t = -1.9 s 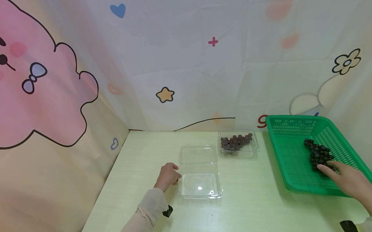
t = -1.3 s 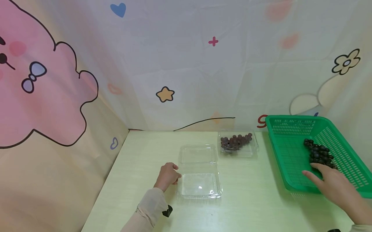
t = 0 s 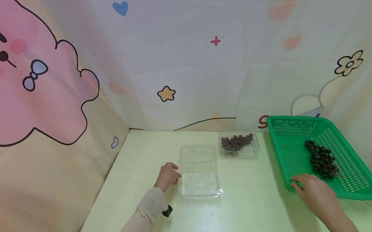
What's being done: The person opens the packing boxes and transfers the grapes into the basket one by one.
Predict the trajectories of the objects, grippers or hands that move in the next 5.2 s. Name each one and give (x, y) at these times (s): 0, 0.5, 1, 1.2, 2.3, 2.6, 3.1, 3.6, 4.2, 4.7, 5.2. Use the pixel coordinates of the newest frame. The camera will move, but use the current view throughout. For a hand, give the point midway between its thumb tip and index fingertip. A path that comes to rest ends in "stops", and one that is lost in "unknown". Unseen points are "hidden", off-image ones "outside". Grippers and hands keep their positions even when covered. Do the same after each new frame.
empty open clear plastic clamshell box: (199, 171) (200, 172) (197, 171) (194, 171) (188, 161) (188, 158) (186, 153) (184, 152) stops
left hand: (182, 168) (182, 168) (179, 167) (177, 166) (173, 158) (174, 155) (172, 151) (170, 149) (168, 149) (166, 150) (166, 144)

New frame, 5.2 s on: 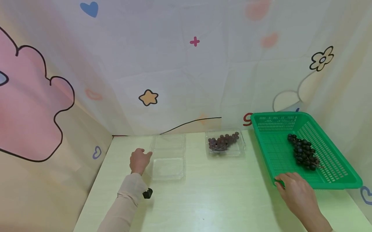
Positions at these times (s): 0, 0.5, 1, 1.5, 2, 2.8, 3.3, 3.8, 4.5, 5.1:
left hand: (152, 149) (162, 143) (176, 137) (191, 138) (201, 141) (205, 145) (208, 146) (211, 147) (211, 149) (210, 153)

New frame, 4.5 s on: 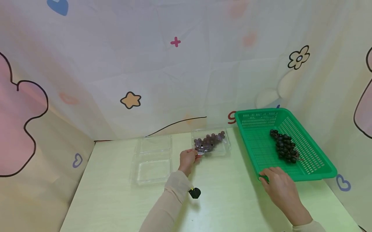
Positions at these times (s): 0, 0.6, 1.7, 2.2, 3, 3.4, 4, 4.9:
clear plastic box of red grapes: (210, 142) (208, 145) (209, 154) (209, 157) (209, 162) (210, 165) (210, 168) (211, 173)
left hand: (198, 149) (197, 153) (196, 162) (196, 165) (196, 170) (196, 173) (196, 175) (196, 181)
right hand: (257, 174) (256, 173) (255, 173) (255, 173) (255, 172) (255, 173) (239, 176) (232, 176)

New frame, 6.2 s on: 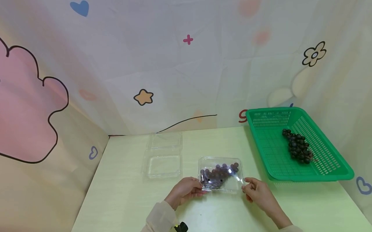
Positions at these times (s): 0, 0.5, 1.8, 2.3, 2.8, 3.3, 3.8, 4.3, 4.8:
clear plastic box of red grapes: (220, 174) (221, 179) (224, 192) (224, 197) (224, 201) (222, 203) (218, 205) (214, 206) (211, 207)
left hand: (203, 181) (203, 186) (204, 201) (204, 206) (203, 210) (201, 212) (196, 214) (192, 215) (190, 215)
right hand: (241, 179) (241, 183) (246, 197) (247, 203) (247, 205) (246, 206) (241, 207) (237, 208) (234, 209)

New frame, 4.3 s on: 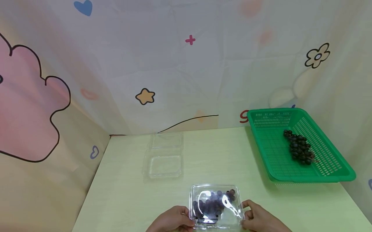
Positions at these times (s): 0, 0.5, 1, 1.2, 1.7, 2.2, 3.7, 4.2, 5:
right hand: (238, 208) (235, 209) (233, 210) (233, 210) (233, 208) (233, 207) (217, 208) (207, 211) (196, 215)

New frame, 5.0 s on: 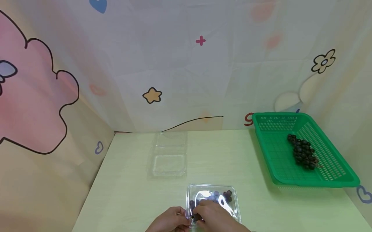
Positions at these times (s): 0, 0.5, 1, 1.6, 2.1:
right hand: (199, 214) (192, 213) (189, 214) (188, 212) (189, 211)

